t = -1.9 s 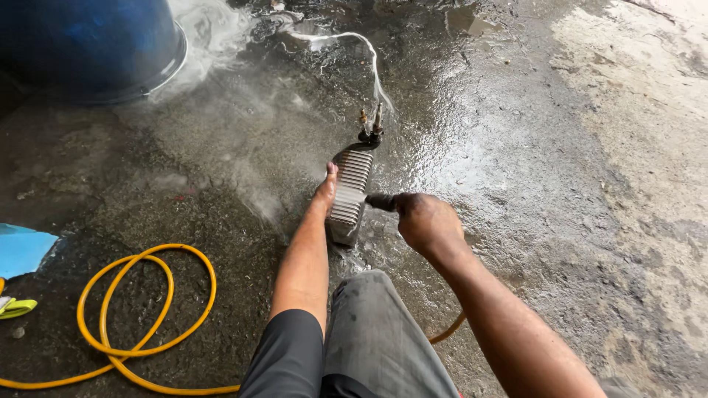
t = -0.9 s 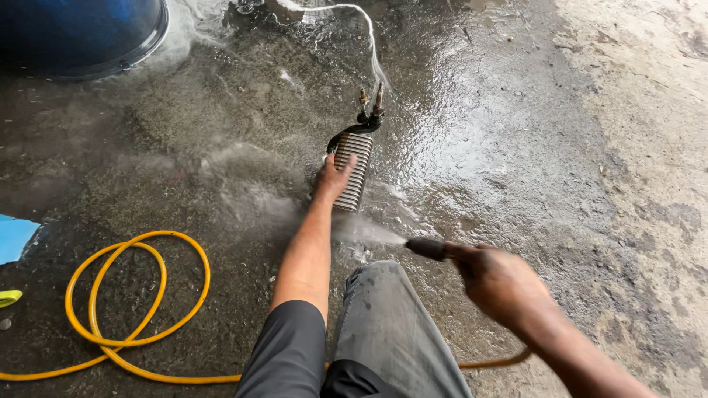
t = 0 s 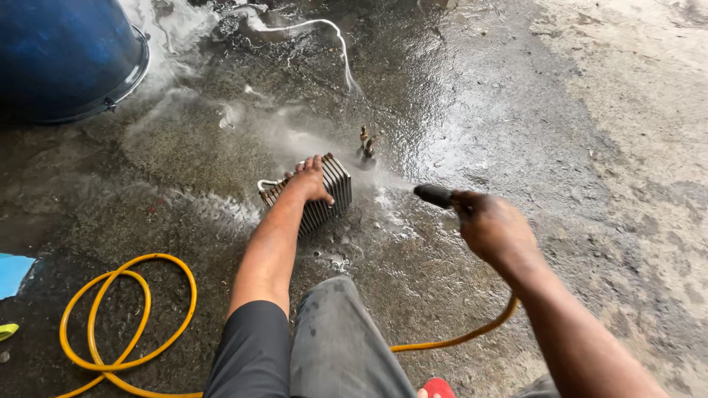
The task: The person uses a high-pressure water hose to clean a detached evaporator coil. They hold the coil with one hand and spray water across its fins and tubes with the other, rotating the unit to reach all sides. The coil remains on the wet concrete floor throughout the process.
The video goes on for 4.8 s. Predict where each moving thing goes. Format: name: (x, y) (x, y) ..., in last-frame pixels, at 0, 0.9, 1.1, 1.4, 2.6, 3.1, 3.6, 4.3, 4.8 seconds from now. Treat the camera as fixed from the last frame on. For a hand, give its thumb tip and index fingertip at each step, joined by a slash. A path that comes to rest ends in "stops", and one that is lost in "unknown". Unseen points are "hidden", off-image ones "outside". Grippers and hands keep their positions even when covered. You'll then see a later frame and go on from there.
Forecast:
finned metal evaporator coil: (313, 201) (282, 193) (281, 193) (282, 191) (308, 195) (301, 197) (290, 196) (274, 206) (265, 207)
black spray nozzle with yellow hose: (434, 196) (411, 188) (418, 189) (412, 209) (407, 213) (404, 209) (411, 203) (368, 196) (348, 196)
left hand: (333, 203)/(317, 154) (343, 170)/(337, 148) (342, 164)/(337, 145) (352, 163)/(341, 146) (313, 239)/(325, 220) (328, 183)/(325, 176) (303, 199)/(257, 158) (272, 186)/(244, 166) (262, 187)/(234, 168)
right hand: (459, 212)/(455, 199) (437, 203)/(434, 193) (441, 206)/(437, 194) (432, 217)/(423, 208) (433, 220)/(427, 214) (431, 222)/(420, 214) (436, 216)/(428, 207) (391, 204)/(385, 197) (375, 211)/(369, 202)

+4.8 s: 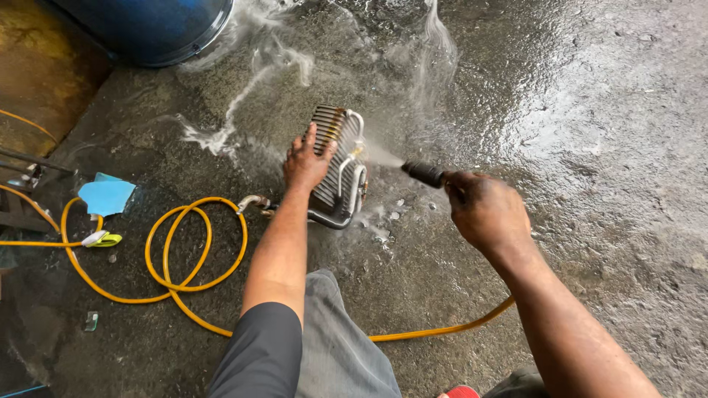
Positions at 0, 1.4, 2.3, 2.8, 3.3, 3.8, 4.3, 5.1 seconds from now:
black spray nozzle with yellow hose: (423, 172) (398, 156) (401, 171) (410, 180) (416, 185) (398, 209) (394, 205) (382, 186)
left hand: (334, 145)/(310, 121) (320, 142)/(295, 122) (323, 148)/(295, 121) (323, 147)/(295, 120) (322, 146)/(294, 119) (322, 145)/(294, 118) (334, 148)/(306, 118) (301, 127)/(312, 130)
right hand: (451, 195)/(446, 183) (423, 178)/(420, 161) (423, 189)/(420, 178) (436, 194)/(426, 181) (442, 205)/(434, 194) (430, 217)/(414, 206) (424, 215)/(413, 204) (412, 207)/(407, 193)

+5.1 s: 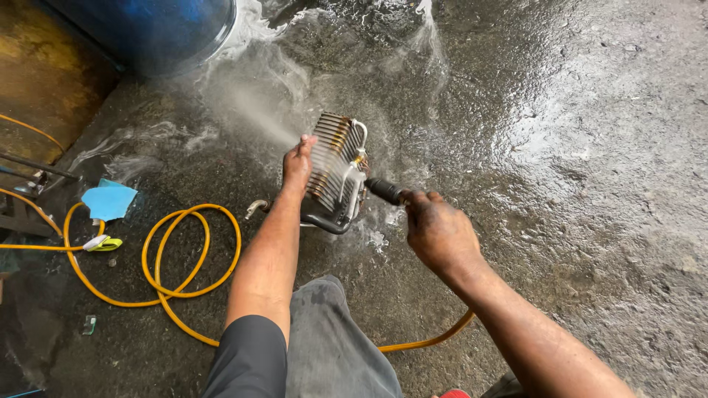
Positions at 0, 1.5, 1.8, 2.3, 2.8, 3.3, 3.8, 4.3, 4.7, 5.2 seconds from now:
finned metal evaporator coil: (334, 170) (317, 166) (315, 164) (311, 159) (318, 157) (342, 162) (344, 162) (344, 162) (346, 159) (348, 155)
black spray nozzle with yellow hose: (384, 190) (324, 222) (338, 228) (382, 200) (407, 197) (422, 198) (399, 165) (379, 161) (381, 161) (390, 185)
left hand: (305, 134)/(315, 137) (285, 172)/(295, 181) (271, 169)/(284, 179) (260, 163)/(283, 163) (264, 160)/(278, 160) (301, 143)/(291, 141) (291, 138)/(288, 138) (291, 136)/(289, 134) (296, 135)/(291, 133) (297, 132)/(293, 131)
right hand: (413, 211)/(409, 197) (346, 231)/(334, 218) (364, 232)/(342, 224) (405, 210)/(407, 203) (436, 213)/(432, 199) (448, 218)/(440, 199) (423, 186)/(421, 170) (404, 179)/(403, 167) (403, 181)/(408, 174) (413, 201)/(407, 186)

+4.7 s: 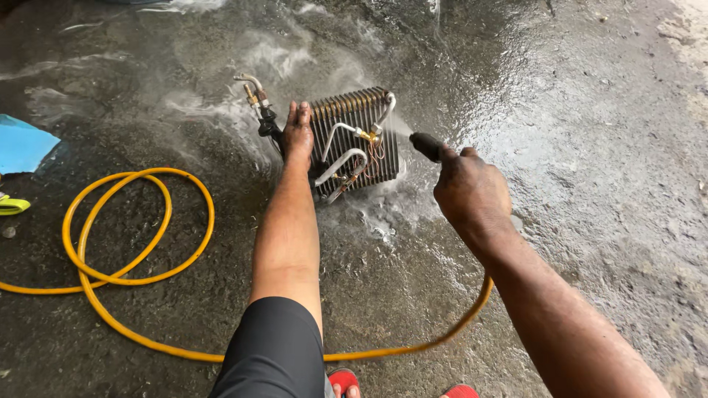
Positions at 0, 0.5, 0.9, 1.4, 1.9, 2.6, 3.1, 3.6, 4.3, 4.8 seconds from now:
black spray nozzle with yellow hose: (427, 146) (428, 173) (441, 181) (419, 205) (401, 216) (397, 218) (389, 218) (360, 215) (356, 214) (363, 210)
right hand: (453, 169)/(451, 163) (455, 191)/(443, 175) (459, 205)/(456, 189) (435, 227)/(435, 215) (418, 236)/(414, 226) (412, 239)/(408, 228) (405, 239)/(400, 231) (382, 242)/(374, 227) (379, 241)/(369, 222) (383, 239)/(375, 220)

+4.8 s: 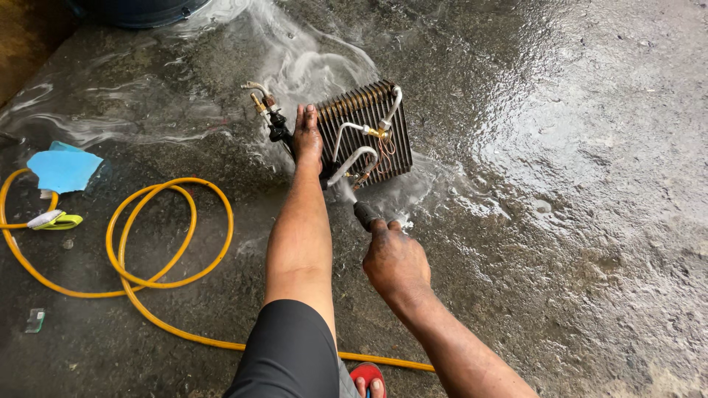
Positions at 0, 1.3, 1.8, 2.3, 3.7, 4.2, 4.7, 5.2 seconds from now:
finned metal evaporator coil: (363, 137) (356, 145) (364, 154) (372, 164) (361, 167) stops
black spray nozzle with yellow hose: (366, 216) (490, 225) (512, 231) (546, 201) (570, 182) (591, 243) (598, 278) (587, 311)
left hand: (310, 107)/(298, 107) (325, 116)/(311, 109) unknown
right hand: (387, 244)/(379, 225) (520, 246)/(495, 225) (545, 262)/(516, 242) (567, 220)/(538, 203) (590, 202)/(592, 195) (552, 214)/(559, 222) (553, 244)/(555, 231) (562, 239)/(564, 225)

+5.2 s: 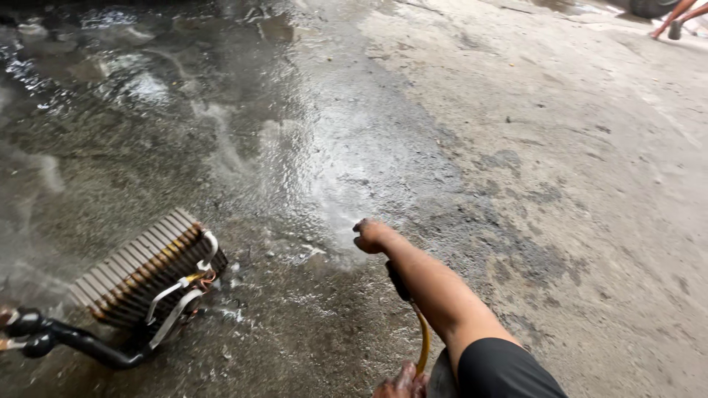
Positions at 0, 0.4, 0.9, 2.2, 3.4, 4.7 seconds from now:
black spray nozzle with yellow hose: (398, 281) (391, 277) (376, 270) (392, 277) (375, 264) (395, 276)
left hand: (418, 366)/(413, 365) (415, 364)/(409, 360) (404, 351)/(398, 354) (412, 366)/(403, 366) (394, 343)/(390, 349) (410, 367)/(403, 371)
right hand: (358, 241)/(355, 230) (356, 241)/(355, 236) (351, 231)/(355, 235) (362, 222)/(367, 219) (353, 242)/(367, 249) (353, 230)/(359, 221)

